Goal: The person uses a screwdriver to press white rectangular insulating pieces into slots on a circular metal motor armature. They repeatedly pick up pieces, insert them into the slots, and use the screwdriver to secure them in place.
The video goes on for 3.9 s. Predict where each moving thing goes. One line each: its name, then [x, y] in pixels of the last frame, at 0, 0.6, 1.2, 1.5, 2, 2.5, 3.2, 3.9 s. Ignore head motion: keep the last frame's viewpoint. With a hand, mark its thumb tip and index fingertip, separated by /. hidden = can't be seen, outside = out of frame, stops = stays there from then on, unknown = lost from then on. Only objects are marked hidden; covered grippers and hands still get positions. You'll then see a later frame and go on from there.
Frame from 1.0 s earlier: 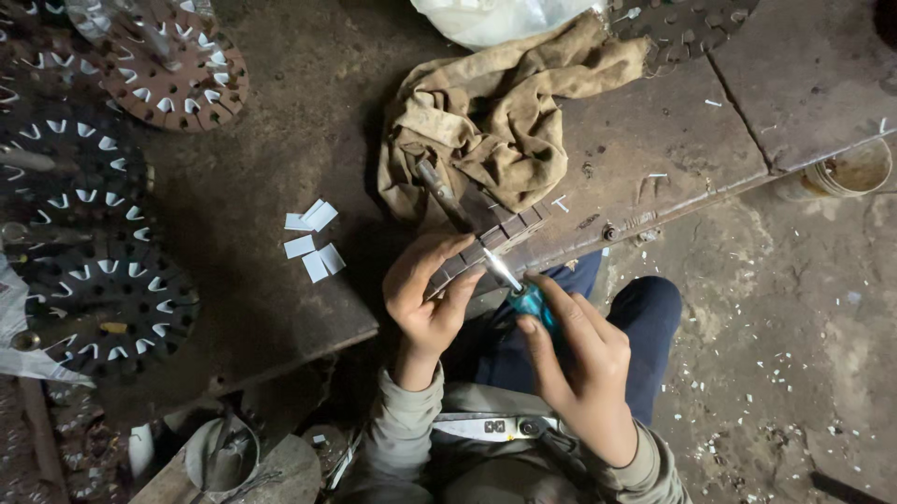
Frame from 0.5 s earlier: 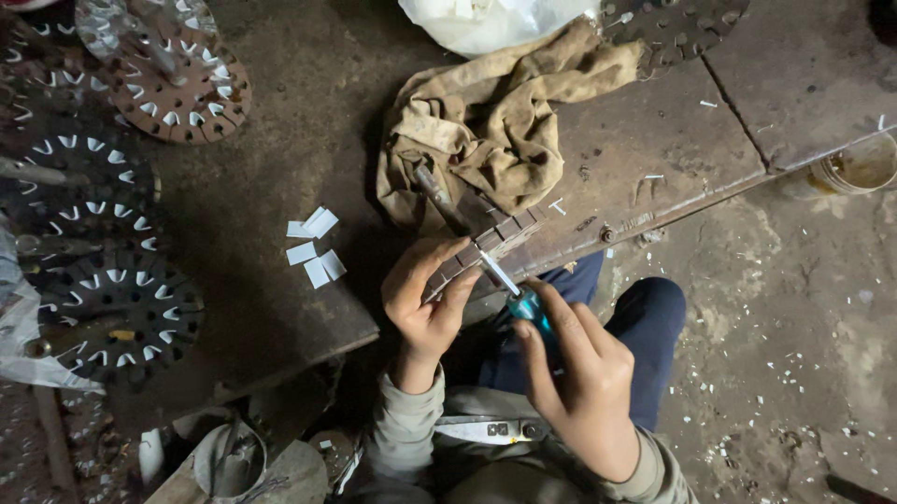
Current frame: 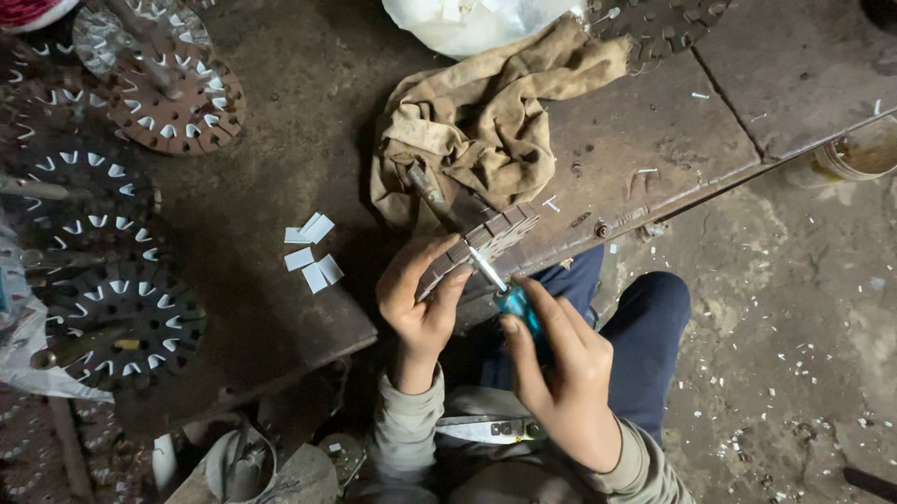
teal-handled screwdriver: [507, 294] [506, 295] [497, 298] [507, 299] [513, 295] [510, 289] [491, 303] [490, 326]
slotted metal motor armature with shaft: [472, 245] [474, 243] [476, 246] [467, 250] [466, 249] [462, 242] [466, 245] [478, 263]
left hand: [466, 263]/[448, 239] [463, 262]/[444, 240] [463, 259]/[443, 239] [466, 269]/[445, 250] [470, 269]/[448, 249] [470, 267]/[450, 247] [462, 259]/[447, 238] [465, 281]/[445, 258]
right hand: [512, 316]/[526, 278] [507, 317]/[522, 285] [506, 323]/[511, 293] [508, 324]/[523, 284] [511, 316]/[526, 280] [509, 309]/[525, 271] [495, 318]/[486, 332] [490, 344]/[480, 342]

